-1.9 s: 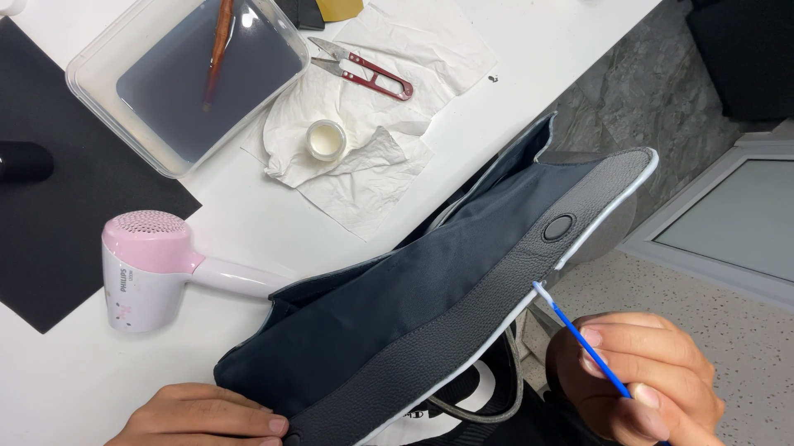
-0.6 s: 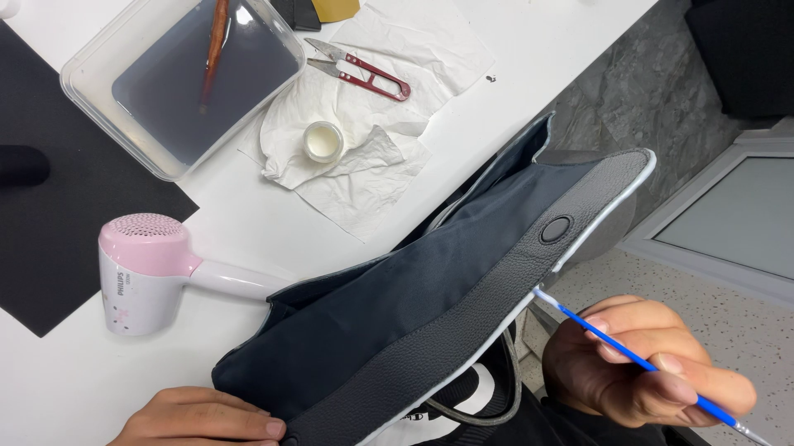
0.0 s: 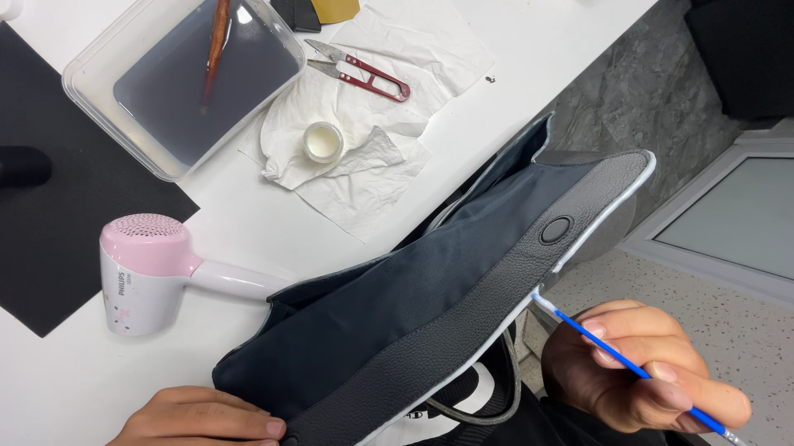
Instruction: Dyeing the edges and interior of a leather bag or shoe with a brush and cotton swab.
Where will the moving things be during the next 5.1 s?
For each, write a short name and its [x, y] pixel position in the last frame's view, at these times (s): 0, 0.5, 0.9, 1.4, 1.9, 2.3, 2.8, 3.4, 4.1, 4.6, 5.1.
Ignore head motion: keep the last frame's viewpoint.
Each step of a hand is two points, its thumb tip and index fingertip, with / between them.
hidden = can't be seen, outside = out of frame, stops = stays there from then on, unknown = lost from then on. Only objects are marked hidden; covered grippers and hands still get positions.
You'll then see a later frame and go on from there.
blue paintbrush: [645, 375] [646, 374] [649, 378] [670, 366] [661, 343] [665, 350] [661, 363] [660, 366] [648, 368] [643, 369] [698, 357]
right hand: [667, 401]/[667, 373] [673, 403]/[670, 373] [674, 409]/[672, 378] [682, 389]/[678, 365] [691, 353]/[672, 330] [686, 362]/[678, 341] [683, 375]/[684, 359] [687, 379]/[686, 364] [680, 385]/[682, 368] [685, 391]/[686, 374] [728, 393]/[711, 359]

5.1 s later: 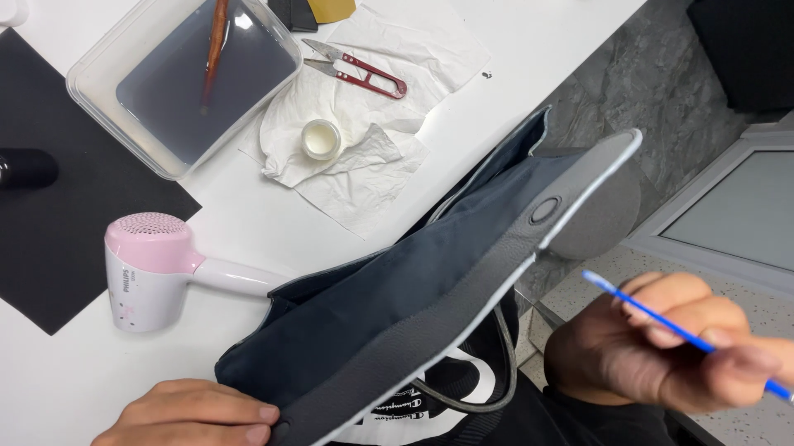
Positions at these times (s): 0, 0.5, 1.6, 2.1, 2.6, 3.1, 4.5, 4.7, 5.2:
dark leather handbag: [422, 297] [449, 282] [440, 277] [423, 291] [421, 288] [419, 290] [419, 289] [420, 292] [423, 294]
blue paintbrush: [701, 344] [713, 310] [672, 314] [636, 303] [618, 300] [612, 300] [629, 302] [643, 313] [636, 319]
left hand: outside/[249, 428] outside outside outside outside outside outside outside outside/[278, 431]
right hand: [733, 380]/[715, 347] [763, 320]/[705, 289] [680, 309]/[672, 301] [637, 293]/[635, 286] [616, 302]/[626, 286] [606, 302]/[620, 288] [625, 307]/[643, 295] [637, 314]/[655, 302] [626, 311]/[653, 304]

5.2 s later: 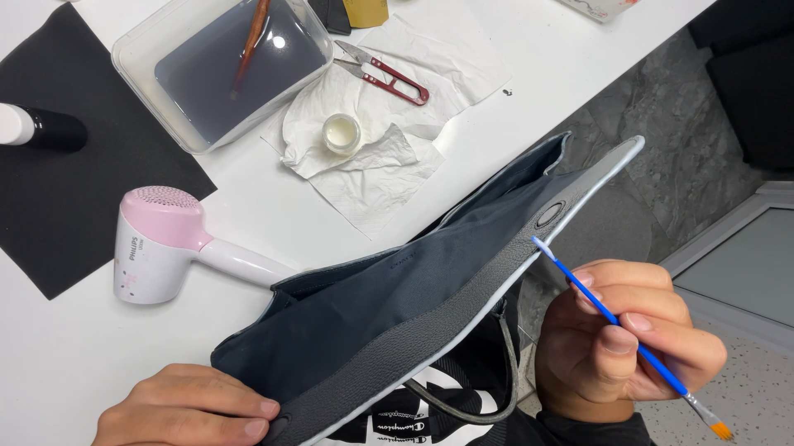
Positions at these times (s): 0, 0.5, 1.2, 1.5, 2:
blue paintbrush: [628, 334] [666, 335] [644, 351] [633, 353] [630, 348]
left hand: [231, 443]/[245, 422] [248, 438]/[250, 423] [229, 436]/[250, 425] [231, 433]/[247, 424] [222, 430]/[233, 431]
right hand: [618, 325]/[647, 321] [676, 329]/[668, 319] [632, 346]/[651, 334] [623, 342]/[647, 339] [622, 348]/[646, 337]

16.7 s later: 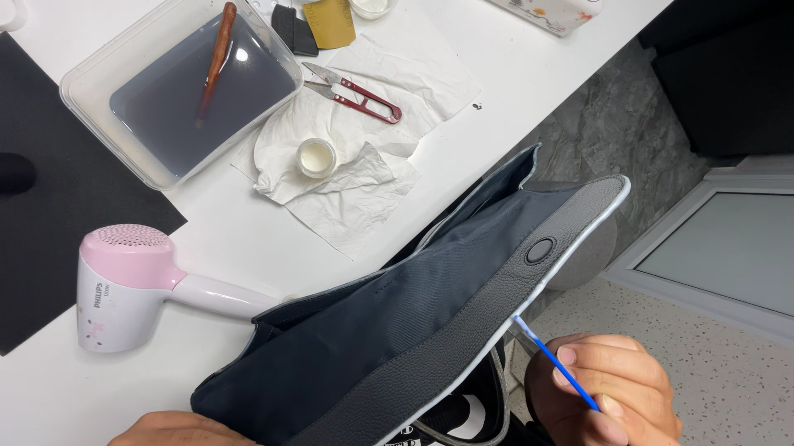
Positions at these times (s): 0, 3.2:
right hand: [612, 429]/[592, 389] [620, 423]/[614, 390]

